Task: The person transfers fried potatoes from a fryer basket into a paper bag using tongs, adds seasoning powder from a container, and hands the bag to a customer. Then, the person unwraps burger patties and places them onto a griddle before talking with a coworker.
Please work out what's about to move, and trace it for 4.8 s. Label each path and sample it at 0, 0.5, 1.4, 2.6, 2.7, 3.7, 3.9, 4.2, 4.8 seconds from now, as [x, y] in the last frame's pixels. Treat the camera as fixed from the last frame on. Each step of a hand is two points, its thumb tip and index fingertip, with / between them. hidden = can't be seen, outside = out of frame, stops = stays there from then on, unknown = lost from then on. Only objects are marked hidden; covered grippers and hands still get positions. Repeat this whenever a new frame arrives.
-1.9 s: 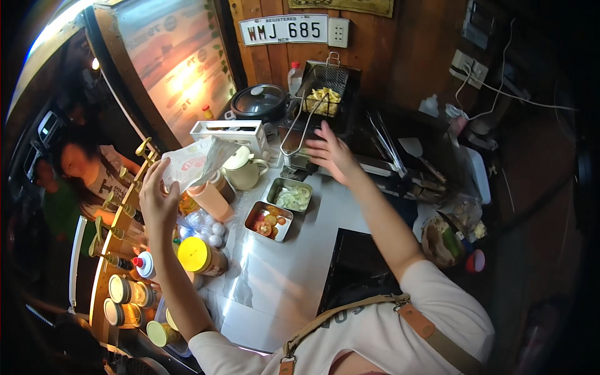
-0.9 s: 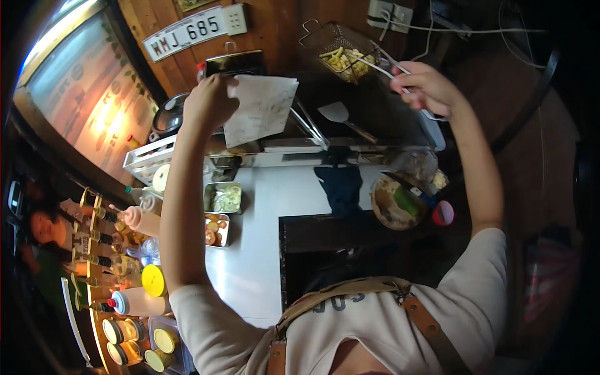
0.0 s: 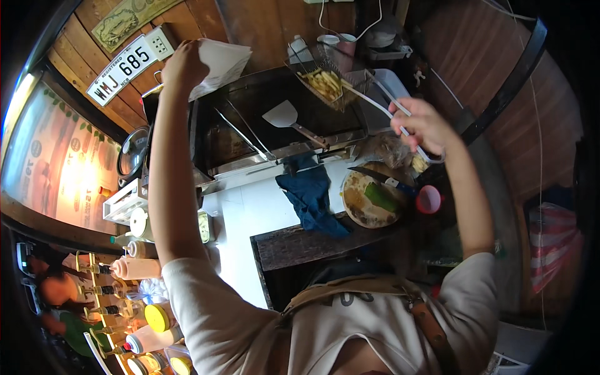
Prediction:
wire fryer basket: [321, 79] [301, 78] stops
white paper bag: [219, 66] [178, 102] [161, 132] [232, 81] [233, 81] [243, 77] [258, 67] [243, 82] [223, 88]
metal tongs: [244, 131] [244, 131] [306, 57] [339, 87] [340, 86] [325, 44] [318, 40] [300, 30] [331, 76]
french fries: [323, 83] [296, 85] stops
left hand: [196, 61]/[199, 41] [150, 118]/[149, 81] [137, 154]/[133, 112] [202, 90]/[207, 59] [204, 89]/[208, 59] [232, 71]/[242, 50] [235, 69]/[244, 48] [223, 83]/[225, 57] [202, 92]/[202, 65]
right hand: [394, 117]/[391, 110] [363, 120]/[369, 106] [334, 65]/[334, 40] [361, 77]/[361, 84] [362, 76]/[361, 82] [365, 26]/[359, 33] [350, 22]/[348, 30] [323, 12]/[331, 23] [355, 62]/[360, 70]

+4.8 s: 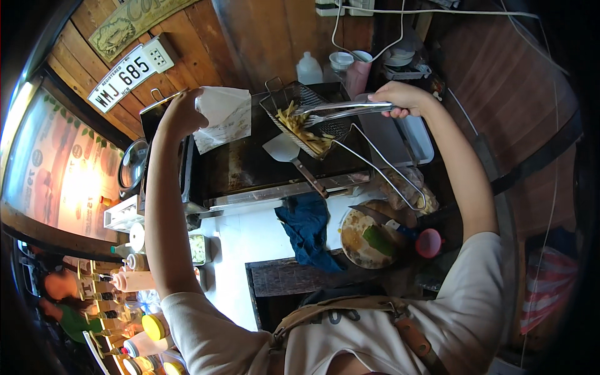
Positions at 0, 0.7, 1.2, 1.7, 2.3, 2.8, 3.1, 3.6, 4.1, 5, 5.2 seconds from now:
white paper bag: [223, 117] [224, 118] [238, 116] [234, 117] [219, 125] [220, 126] [222, 126] [219, 127] [219, 132] [220, 142] [221, 141]
metal tongs: [342, 110] [322, 109] [329, 60] [276, 76] [350, 97] [355, 111] [347, 112] [331, 112] [313, 117] [315, 77] [300, 67]
left hand: [199, 121]/[201, 89] [202, 121]/[202, 89] [222, 119]/[224, 88] [221, 114]/[221, 84] [205, 127]/[203, 98] [204, 129]/[201, 97] [202, 130]/[201, 97] [197, 132]/[196, 99] unknown
right hand: [370, 95]/[375, 105] [353, 102]/[351, 107] [384, 50]/[377, 56] [288, 62]/[297, 60] [368, 72]/[379, 77] [382, 90]/[388, 99] [374, 91]/[381, 101] [359, 95]/[360, 103] [340, 100]/[340, 105] [361, 58]/[357, 64] [349, 42]/[347, 48]

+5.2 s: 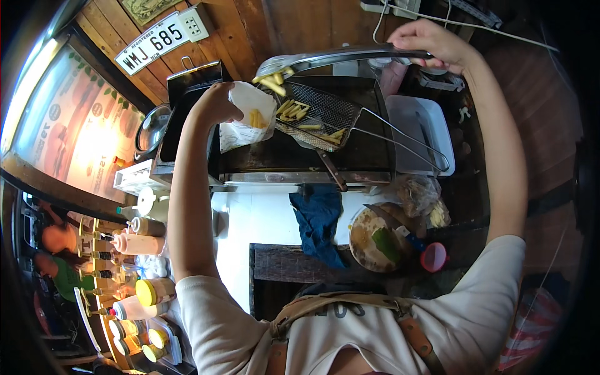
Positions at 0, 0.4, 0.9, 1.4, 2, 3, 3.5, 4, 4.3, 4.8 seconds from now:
white paper bag: [249, 116] [247, 123] [250, 119] [245, 121] [238, 119] [245, 124] [239, 135] [232, 132] [230, 137] [239, 134]
metal tongs: [342, 56] [299, 61] [344, 96] [357, 93] [325, 98] [333, 84] [291, 75] [343, 74] [353, 103] [316, 111]
left hand: [236, 116]/[233, 85] [233, 119]/[232, 91] [228, 123]/[228, 89] [225, 126]/[225, 91] [222, 124]/[220, 90] [238, 127]/[235, 101] [227, 124]/[230, 99] [217, 131]/[217, 100] [221, 138]/[216, 105] [240, 140]/[232, 121]
right hand: [395, 40]/[391, 46] [353, 36]/[365, 42] [375, 85]/[370, 72] [389, 76]/[398, 76] [351, 83]/[365, 97] [377, 71]/[386, 81] [335, 45]/[360, 59] [377, 47]/[401, 57] [372, 77]/[390, 86] [333, 88]/[351, 99]

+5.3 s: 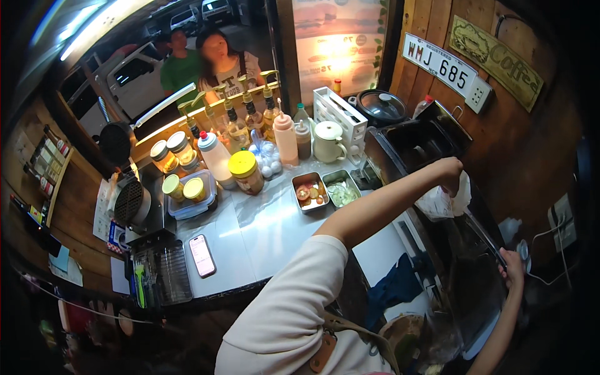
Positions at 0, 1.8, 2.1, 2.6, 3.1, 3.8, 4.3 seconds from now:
metal tongs: [486, 239] [499, 236] [503, 244] [497, 219] [492, 227] [505, 223] [505, 204]
french fries: [462, 228] [462, 228] [462, 228] [462, 228] [462, 228] [436, 190] [435, 188]
left hand: [449, 192]/[448, 185] [442, 183]/[451, 166] stops
right hand: [502, 245]/[500, 259] [504, 243]/[510, 249] [512, 249]/[517, 256] [505, 229]/[510, 239] [498, 231]/[499, 248] [518, 238]/[513, 251] [523, 213]/[527, 227]

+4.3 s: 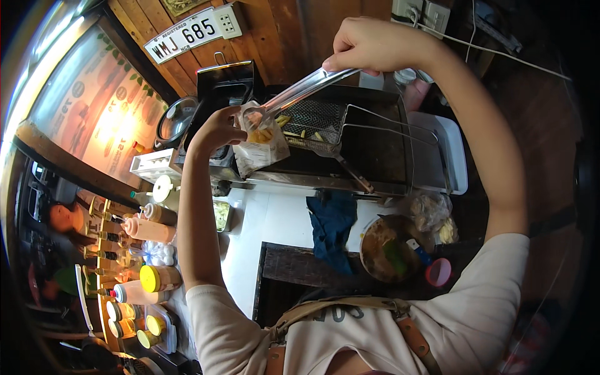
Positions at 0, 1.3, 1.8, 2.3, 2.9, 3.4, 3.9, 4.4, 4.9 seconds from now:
wire fryer basket: [312, 125] [312, 125] [313, 124] [285, 97] [101, 209] [65, 269] [68, 263] [173, 121] [180, 136]
white paper bag: [261, 141] [232, 161] [241, 149] [275, 131] [302, 126] [299, 126] [292, 119] [181, 181] [175, 346]
metal tongs: [300, 90] [355, 105] stops
french fries: [260, 135] [227, 166] [233, 159] hidden hidden hidden hidden [171, 206] [174, 360]
left hand: [245, 135]/[244, 106] [215, 174]/[214, 133] [224, 157]/[226, 118] [276, 114]/[278, 101] [307, 101]/[303, 97] [305, 100]/[303, 92] [295, 93]/[293, 91] [159, 196]/[158, 151] [171, 369]/[146, 341]
right hand: [338, 66]/[362, 70] [390, 126]/[392, 126] [451, 146]/[441, 129] [516, 127]/[505, 91] [447, 116]/[436, 62] [251, 182]/[289, 164] [387, 359]/[481, 328] [238, 130]/[251, 118] [179, 186]/[188, 177]

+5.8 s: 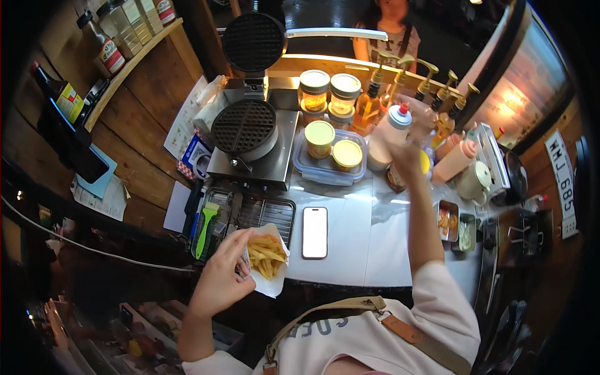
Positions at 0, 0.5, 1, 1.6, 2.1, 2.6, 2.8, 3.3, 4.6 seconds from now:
white paper bag: [265, 259] [296, 254] [340, 231] [374, 201] [388, 176] stops
french fries: [265, 255] [294, 251] [338, 232] [376, 208] [390, 172] stops
glass jar of orange seasoning powder: [314, 93] [316, 84] [402, 177] [410, 218] [414, 219] [416, 218] [416, 218] [409, 242] [424, 194]
round gray jar lid: [314, 80] [313, 72] [410, 167] [414, 214] [416, 216] [416, 216] [416, 216] [418, 239] [420, 239]
left hand: [250, 278]/[255, 230] [283, 271]/[282, 228] [328, 240]/[333, 202] [369, 200]/[374, 170] [385, 166]/[395, 151] [387, 156]/[386, 137] [386, 221]/[383, 197] [397, 256]/[408, 230] [385, 165]/[383, 160]
right hand: [376, 130]/[406, 102] [319, 87]/[309, 56] [422, 187]/[402, 146] [416, 231]/[409, 195] [405, 212]/[412, 177] [411, 185]/[408, 162] [409, 221]/[417, 192] [421, 258]/[408, 236] [424, 210]/[432, 172]

